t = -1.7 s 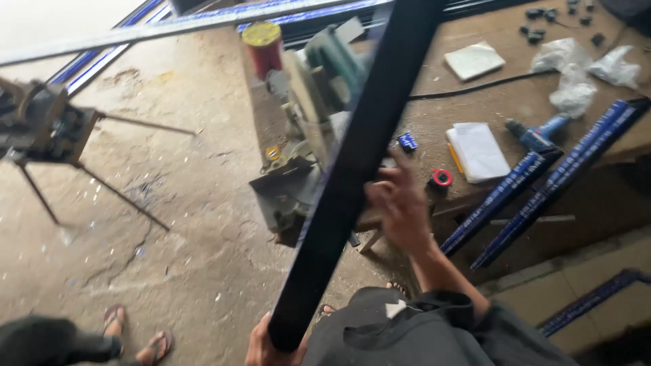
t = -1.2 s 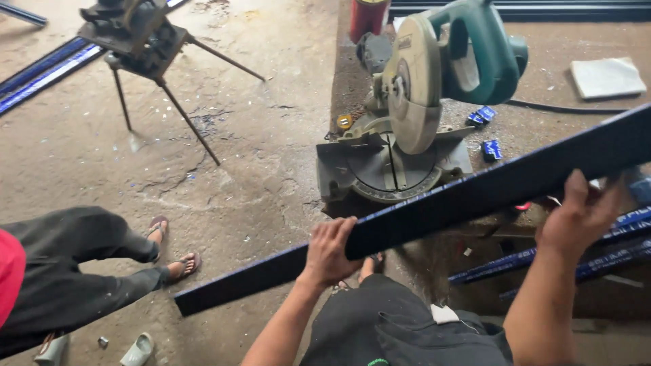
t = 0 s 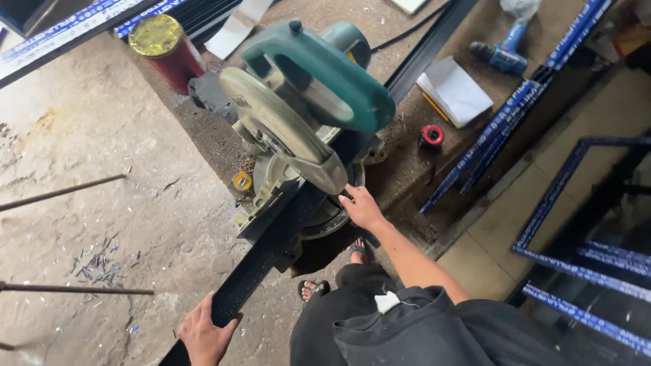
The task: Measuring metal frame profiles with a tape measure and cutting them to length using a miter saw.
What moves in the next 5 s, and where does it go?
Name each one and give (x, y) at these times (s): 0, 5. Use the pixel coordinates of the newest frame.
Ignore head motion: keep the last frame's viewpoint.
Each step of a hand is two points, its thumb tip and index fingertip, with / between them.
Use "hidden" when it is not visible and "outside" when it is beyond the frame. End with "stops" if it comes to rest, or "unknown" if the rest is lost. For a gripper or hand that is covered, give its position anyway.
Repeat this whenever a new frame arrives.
long black metal profile: (310, 198) (288, 218)
left hand: (239, 317)/(210, 293) (250, 277)/(252, 272)

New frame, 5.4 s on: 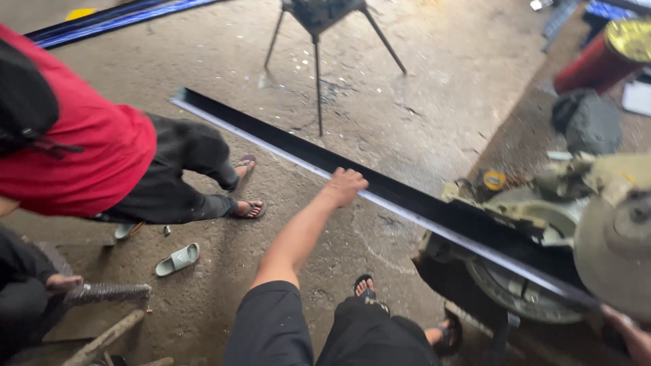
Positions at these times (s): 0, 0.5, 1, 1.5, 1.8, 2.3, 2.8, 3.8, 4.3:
long black metal profile: (458, 226) (510, 245) (510, 244) (505, 246) (529, 253) (507, 240) (503, 241) (506, 239) (493, 236)
red and black tape measure: hidden hidden (611, 333) (647, 335) (628, 331) (597, 333) (605, 350) stops
left hand: (351, 187)/(362, 188) (345, 189)/(352, 183) (443, 225)/(439, 218) (464, 238)/(450, 230) (466, 239)/(449, 232) (470, 236)/(454, 230) stops
right hand: (607, 304)/(597, 302) (612, 310)/(630, 307) (615, 313)/(628, 320) (642, 325)/outside (625, 330)/outside (581, 341)/(638, 328) outside outside (487, 266)/(487, 262)

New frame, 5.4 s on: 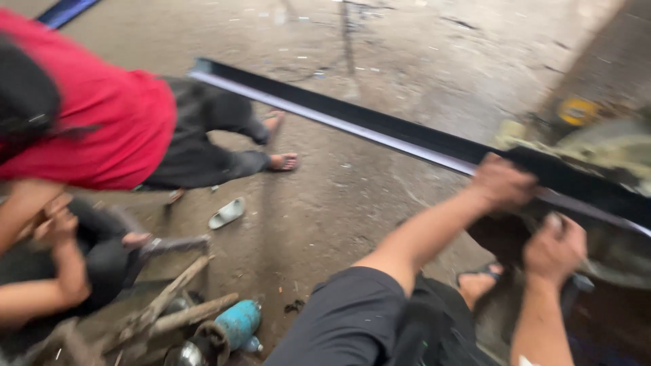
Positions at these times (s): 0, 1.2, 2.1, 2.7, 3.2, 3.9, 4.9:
long black metal profile: (529, 173) (550, 188) (550, 186) (554, 189) (546, 192) (542, 190) (577, 185)
small thin marking tool: hidden (556, 214) (554, 213) (541, 222) (559, 217) (554, 213) hidden
left hand: (537, 192)/(525, 188) (547, 195)/(526, 190) (546, 195)/(526, 190) (546, 194)/(527, 192) (546, 199)/(525, 192) (546, 197)/(524, 192) (552, 192)/(538, 186)
right hand: (555, 216)/(556, 214) (561, 217)/(560, 214) (559, 216)/(559, 211) (546, 233)/(544, 228) (564, 221)/(562, 216) (559, 218)/(557, 214) outside

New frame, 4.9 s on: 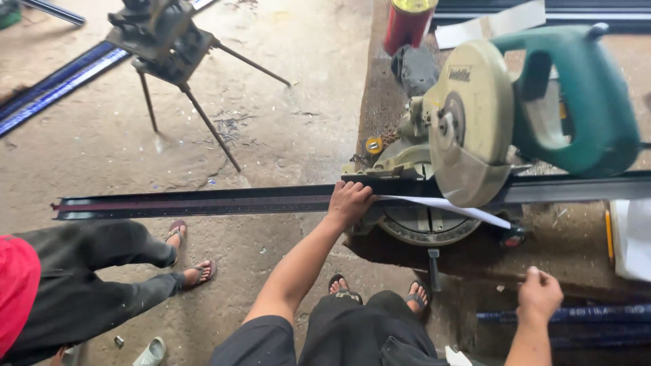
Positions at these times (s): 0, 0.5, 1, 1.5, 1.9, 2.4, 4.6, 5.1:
red and black tape measure: (513, 237) (520, 241) (573, 271) (600, 322) (646, 290) (542, 308) (539, 244) hidden
teal and beige miter saw: (493, 127) (493, 127) (493, 127) (493, 127) (493, 127) (493, 127) hidden (454, 172)
left hand: (375, 198)/(367, 198) (387, 212)/(382, 211) (476, 248)/(462, 249) (412, 322)/(416, 304) (402, 317)/(402, 303) (429, 325)/(434, 306) (380, 205)/(377, 203) (382, 208)/(382, 204)
right hand: (531, 267)/(529, 272) (503, 246)/(527, 226) (547, 262)/(570, 254) (577, 333)/(594, 295) (620, 304)/(630, 268) (531, 321)/(539, 293) unknown

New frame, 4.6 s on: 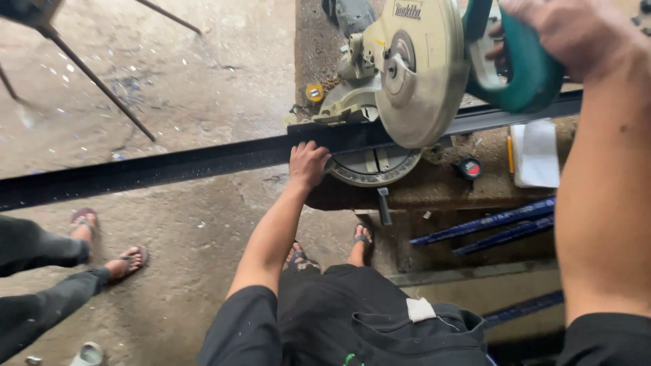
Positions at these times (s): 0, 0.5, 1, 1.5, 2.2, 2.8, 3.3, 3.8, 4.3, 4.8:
long black metal profile: (351, 138) (352, 142) (345, 142) (342, 143) stops
teal and beige miter saw: hidden (400, 109) (386, 115) (383, 116) (380, 117) (379, 120) stops

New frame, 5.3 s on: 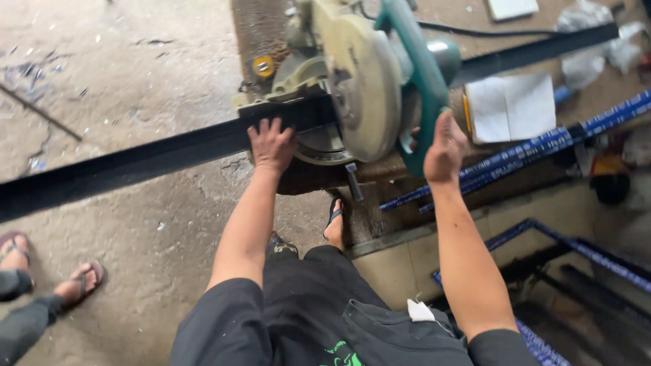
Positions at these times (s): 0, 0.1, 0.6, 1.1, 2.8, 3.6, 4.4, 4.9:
long black metal profile: (310, 114) (316, 114) (315, 114) (312, 114) (415, 78) stops
cut black metal profile piece: hidden hidden hidden hidden (320, 215) (488, 182) (515, 158) (512, 165)
teal and beige miter saw: (366, 86) (370, 85) (373, 90) (371, 89) (378, 28) stops
left hand: (297, 138)/(292, 132) (298, 138)/(293, 130) (298, 136)/(293, 128) (296, 136)/(292, 128) (331, 232)/(347, 220) (439, 204)/(446, 193) (328, 264)/(321, 267) (336, 258)/(331, 260)
right hand: (446, 110)/(426, 111) (451, 112)/(416, 126) (450, 115)/(422, 132) (450, 115)/(420, 132) (528, 46)/outside (521, 182)/(532, 174) (554, 134)/(549, 125) (544, 141)/(536, 136)

